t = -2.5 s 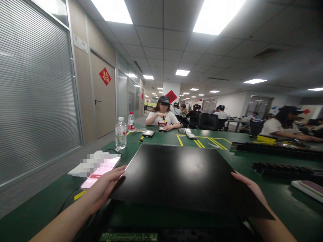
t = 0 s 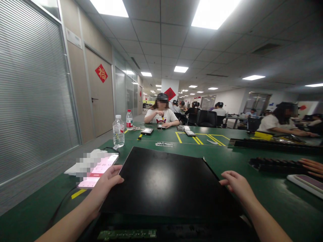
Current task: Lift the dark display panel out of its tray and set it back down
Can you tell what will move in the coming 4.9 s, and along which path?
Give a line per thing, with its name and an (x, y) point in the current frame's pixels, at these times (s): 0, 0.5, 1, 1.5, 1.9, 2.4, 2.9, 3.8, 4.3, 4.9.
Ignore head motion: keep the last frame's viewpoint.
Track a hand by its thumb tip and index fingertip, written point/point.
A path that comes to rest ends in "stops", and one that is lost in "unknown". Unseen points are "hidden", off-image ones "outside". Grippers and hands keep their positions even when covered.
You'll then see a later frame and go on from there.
dark display panel: (167, 180) (166, 183) (166, 182) (166, 182) (167, 182) (166, 182) (167, 182) (168, 188) stops
left hand: (124, 177)/(125, 167) (126, 179)/(125, 171) (127, 179)/(125, 171) (127, 179)/(126, 170) (129, 179)/(128, 169) (128, 179)/(127, 170) (127, 175)/(128, 169) (125, 185)/(125, 181) (125, 186)/(124, 181) (125, 200)/(133, 182)
right hand: (222, 174)/(221, 175) (221, 176)/(219, 178) (220, 177)/(219, 179) stops

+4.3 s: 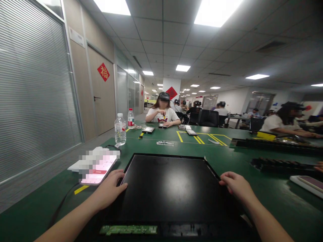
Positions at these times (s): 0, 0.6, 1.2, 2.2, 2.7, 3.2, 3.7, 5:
left hand: (128, 182)/(127, 177) (128, 195)/(136, 178) (116, 218)/(138, 190) (118, 213)/(136, 199) (124, 181)/(128, 169) (119, 182)/(130, 170) (121, 172)/(124, 155) (130, 173)/(130, 163)
right hand: (222, 176)/(221, 179) (223, 177)/(221, 179) (223, 176)/(221, 179) (223, 177)/(221, 179) (224, 176)/(222, 177) (226, 182)/(221, 177) (229, 183)/(222, 176) (229, 183)/(221, 177)

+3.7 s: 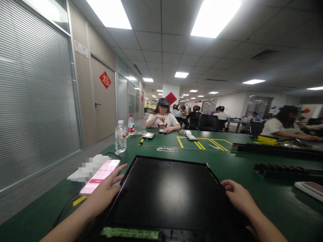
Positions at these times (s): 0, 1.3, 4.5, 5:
dark display panel: (172, 191) (171, 191) (213, 169) (237, 172)
left hand: (123, 184)/(126, 166) (132, 185)/(131, 174) (125, 189)/(129, 181) (129, 193)/(134, 186)
right hand: (229, 192)/(222, 185) (229, 193)/(221, 186) (240, 181)/(244, 180) (247, 191)/(252, 182)

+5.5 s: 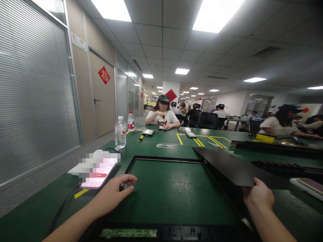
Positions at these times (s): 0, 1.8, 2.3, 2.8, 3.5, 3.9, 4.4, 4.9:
dark display panel: (236, 165) (231, 161) (211, 166) (192, 171) (177, 173) (166, 174) stops
left hand: (134, 186)/(138, 181) (133, 185)/(137, 180) (129, 173)/(130, 166) (126, 166)/(127, 163) (126, 166)/(129, 158) (121, 164)/(125, 154) (125, 166)/(128, 156) (126, 167)/(128, 159)
right hand: (250, 180)/(256, 179) (244, 174)/(249, 172) unknown

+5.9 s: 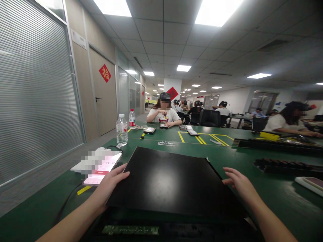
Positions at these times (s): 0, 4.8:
left hand: (133, 172)/(134, 162) (141, 175)/(141, 166)
right hand: (226, 172)/(223, 169) (225, 183)/(217, 182)

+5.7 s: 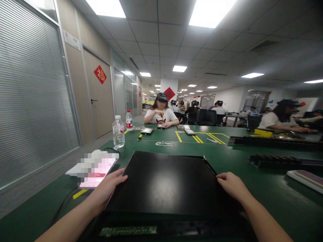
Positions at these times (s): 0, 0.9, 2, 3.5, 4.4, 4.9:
dark display panel: (169, 182) (168, 181) (166, 186) stops
left hand: (131, 176)/(133, 167) (129, 176)/(132, 167) (125, 183)/(127, 182) (116, 207)/(129, 184) (105, 219)/(130, 192) (115, 198)/(128, 181)
right hand: (220, 179)/(215, 179) (223, 183)/(215, 179) (220, 185)/(210, 180) stops

